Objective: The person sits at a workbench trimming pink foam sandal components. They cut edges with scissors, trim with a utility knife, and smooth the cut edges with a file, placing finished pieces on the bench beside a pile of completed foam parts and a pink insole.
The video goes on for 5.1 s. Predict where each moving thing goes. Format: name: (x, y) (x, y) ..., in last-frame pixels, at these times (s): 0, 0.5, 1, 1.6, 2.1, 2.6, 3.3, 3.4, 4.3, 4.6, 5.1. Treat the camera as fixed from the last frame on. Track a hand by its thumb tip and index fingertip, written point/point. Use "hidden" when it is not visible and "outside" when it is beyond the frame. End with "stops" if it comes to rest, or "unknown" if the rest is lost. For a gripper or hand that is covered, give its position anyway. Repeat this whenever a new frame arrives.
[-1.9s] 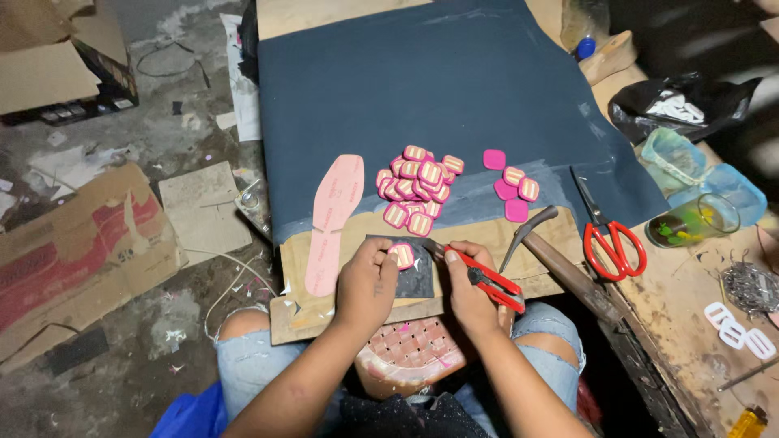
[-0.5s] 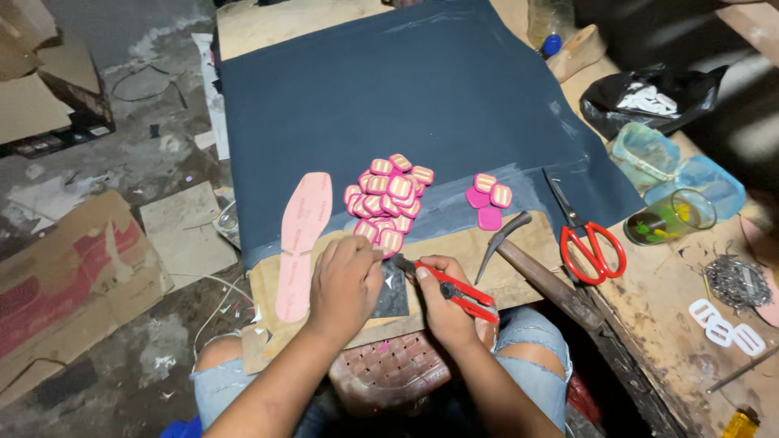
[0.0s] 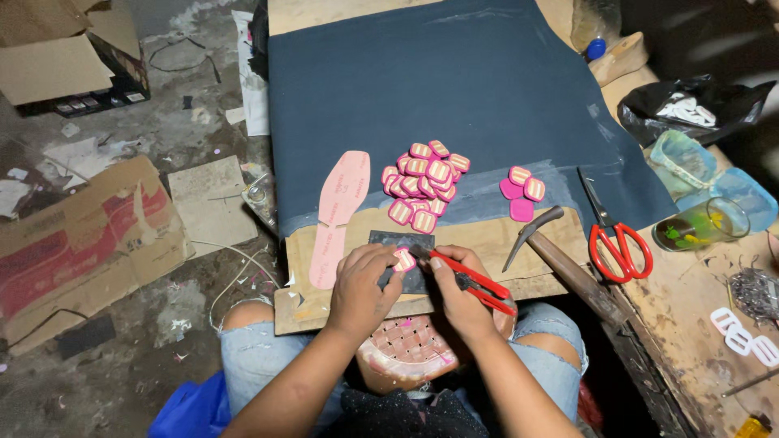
red utility knife: (464, 276) (449, 275) (445, 258) (425, 284) (431, 278) (437, 285) (472, 259) (470, 257) (467, 269) (468, 264) (475, 257)
pink foam buckle piece: (403, 259) (398, 259) (397, 250) (391, 248) (390, 249) (395, 250) (394, 246) (399, 234) hidden hidden hidden
pink foam buckle piece: (520, 175) (520, 175) (520, 175) (520, 175) (520, 175) (520, 175) (520, 175) (520, 175) (475, 181) (459, 184) (398, 255)
left hand: (398, 275)/(394, 259) (395, 272)/(393, 258) (394, 266)/(391, 259) (388, 270)/(385, 259) (383, 268)/(381, 251) (387, 248)/(386, 254) (385, 247)/(384, 240) (387, 232)/(388, 225) (505, 174)/(525, 164) (459, 185)/(462, 167) (396, 274)/(392, 251)
right hand: (438, 263)/(439, 251) (418, 263)/(422, 252) (410, 256)/(414, 256) (398, 267)/(403, 251) (401, 264)/(405, 253) (408, 269)/(414, 255) (445, 240)/(447, 232) (448, 241)/(448, 234) (440, 248)/(438, 242) (443, 244)/(442, 238) (450, 240)/(451, 232)

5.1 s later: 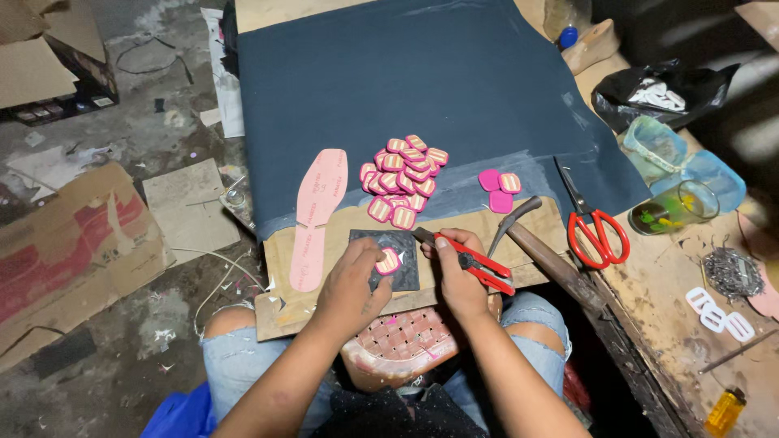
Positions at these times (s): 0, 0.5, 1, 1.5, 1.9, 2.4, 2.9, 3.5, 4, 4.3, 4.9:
red utility knife: (466, 258) (441, 274) (432, 271) (430, 291) (413, 301) (439, 285) (427, 299) (460, 262) (452, 269) stops
left hand: (387, 280)/(381, 257) (384, 275)/(378, 260) (384, 273)/(381, 264) (381, 275)/(378, 268) (379, 275)/(377, 266) (381, 263)/(375, 243) (378, 253)/(378, 258) (380, 248)/(379, 244) (459, 169)/(464, 168) (490, 181)/(512, 169) (480, 184)/(503, 174)
right hand: (440, 242)/(441, 233) (410, 261)/(411, 251) (399, 262)/(404, 260) (401, 276)/(407, 259) (385, 277)/(391, 262) (408, 270)/(413, 257) (396, 280)/(401, 265) (433, 248)/(434, 239) (426, 254)/(424, 247) stops

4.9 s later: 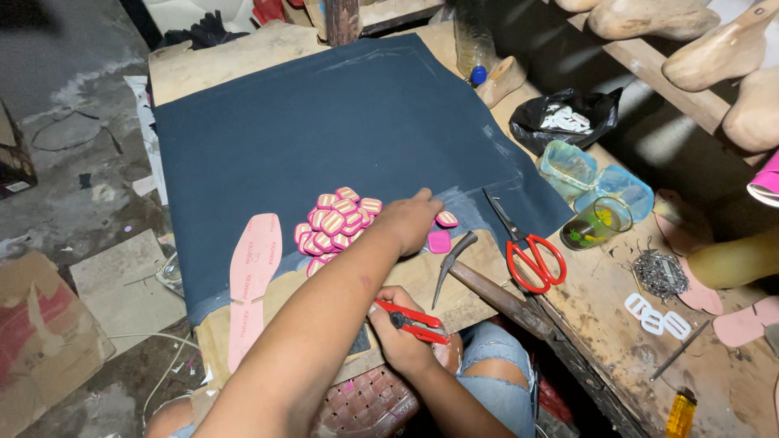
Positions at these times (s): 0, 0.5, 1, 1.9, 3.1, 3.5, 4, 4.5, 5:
red utility knife: (405, 319) (404, 311) (412, 309) (384, 319) (361, 354) (396, 330) (379, 342) (415, 302) (411, 316)
pink foam buckle piece: hidden hidden (329, 319) (326, 317) (329, 313) (324, 313) (327, 315) (331, 277) hidden
left hand: (418, 224)/(439, 211) (323, 289)/(324, 283) (337, 337)/(322, 319) (333, 330)/(326, 318) (329, 337)/(325, 321) (321, 322)/(312, 305) (321, 317)/(321, 315) (320, 275)/(323, 264) (428, 223)/(440, 218)
right hand: (372, 304)/(371, 298) (374, 301)/(373, 293) (378, 300)/(379, 288) (345, 313)/(350, 302) (332, 339)/(331, 323) (360, 322)/(361, 306) (343, 331)/(346, 319) (388, 291)/(387, 281) (378, 300)/(375, 290)

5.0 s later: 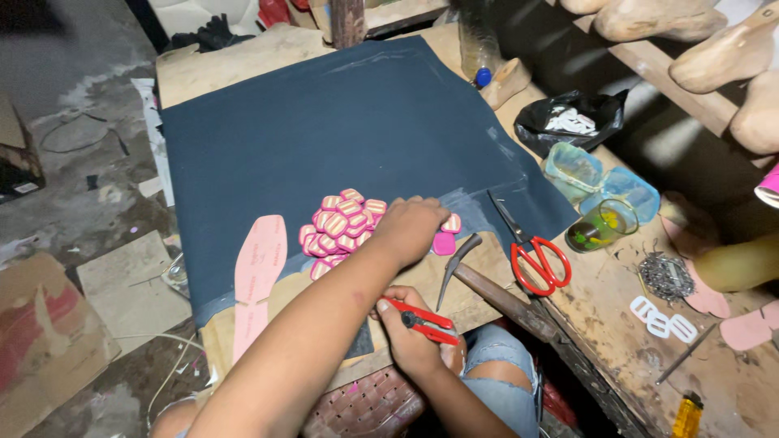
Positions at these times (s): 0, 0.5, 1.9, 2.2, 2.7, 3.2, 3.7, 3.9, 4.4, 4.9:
red utility knife: (416, 318) (414, 320) (385, 327) (382, 312) (386, 330) (367, 352) (391, 331) (383, 349) (420, 303) (417, 307)
pink foam buckle piece: (450, 223) (417, 227) (328, 319) (330, 316) (330, 317) (332, 314) (334, 310) (334, 312) (331, 313) hidden
left hand: (432, 225)/(444, 220) (415, 233)/(418, 222) (333, 332)/(326, 318) (337, 330)/(328, 323) (335, 331)/(326, 323) (332, 339)/(329, 323) (330, 311)/(329, 311) (325, 314)/(324, 315) (325, 315)/(324, 302) (353, 205)/(362, 189)
right hand: (383, 302)/(380, 292) (381, 303)/(379, 295) (349, 319)/(353, 305) (346, 318)/(350, 312) (352, 324)/(357, 307) (339, 338)/(336, 323) (356, 325)/(358, 309) (349, 336)/(351, 321) (392, 290)/(394, 279) (390, 295)/(389, 286)

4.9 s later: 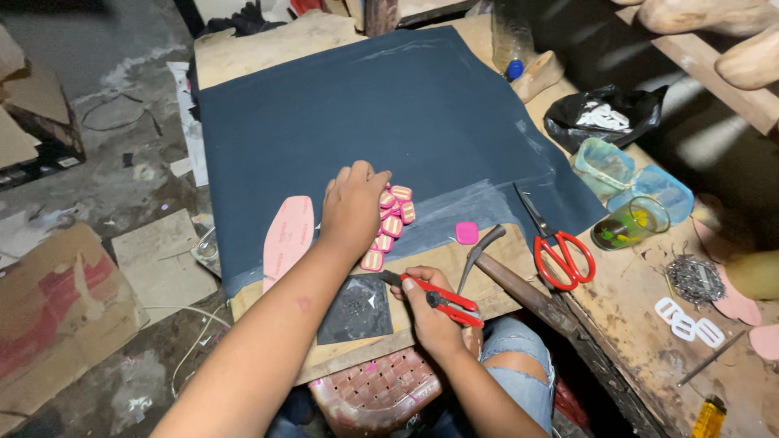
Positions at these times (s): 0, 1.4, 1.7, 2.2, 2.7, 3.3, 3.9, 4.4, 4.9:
red utility knife: (436, 296) (420, 304) (409, 305) (393, 308) (399, 294) (366, 342) (408, 325) (396, 336) (416, 326)
pink foam buckle piece: (466, 232) (354, 295) (354, 296) (351, 295) (353, 295) (355, 292) (357, 294) stops
left hand: (379, 191)/(388, 175) (354, 313)/(346, 303) (354, 311)/(345, 298) (355, 313)/(347, 300) (356, 311)/(347, 294) (350, 314)/(341, 291) (350, 300)/(346, 298) stops
right hand: (410, 282)/(409, 273) (396, 292)/(398, 281) (383, 294)/(385, 283) (369, 296)/(372, 287) (372, 289)/(374, 285) (351, 318)/(355, 302) (381, 309)/(386, 294) (370, 319)/(375, 304) (388, 307)/(391, 297)

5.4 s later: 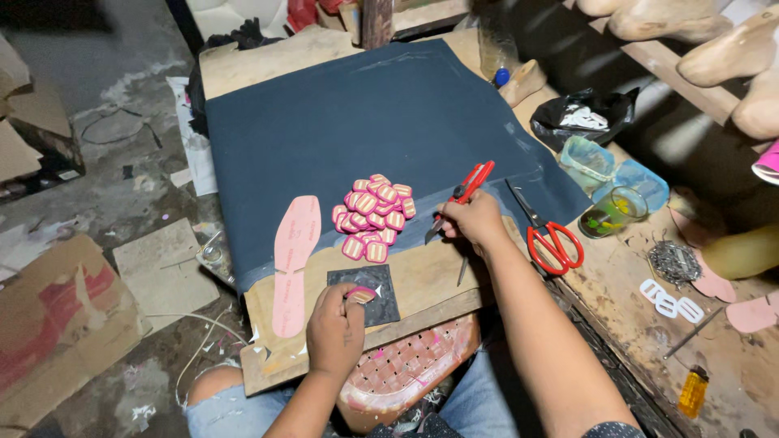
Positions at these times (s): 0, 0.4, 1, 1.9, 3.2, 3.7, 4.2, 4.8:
red utility knife: (463, 195) (481, 179) (475, 191) stops
red-handled scissors: (542, 227) (542, 227) (535, 226) (444, 385) (424, 380) (427, 385) stops
pink foam buckle piece: (360, 294) (364, 301) (363, 295) (363, 293) (368, 316) (367, 322) stops
left hand: (353, 301)/(353, 291) (354, 308)/(358, 292) (358, 299)/(355, 283) (348, 308)/(356, 328) (360, 320)/(354, 307) (352, 318)/(350, 309) stops
right hand: (439, 206)/(448, 205) (460, 183)/(462, 183) (540, 249)/(555, 228) (464, 390)/(445, 395) (442, 395)/(408, 387) (438, 398)/(415, 400) (441, 392)/(422, 407) (426, 399)/(420, 404)

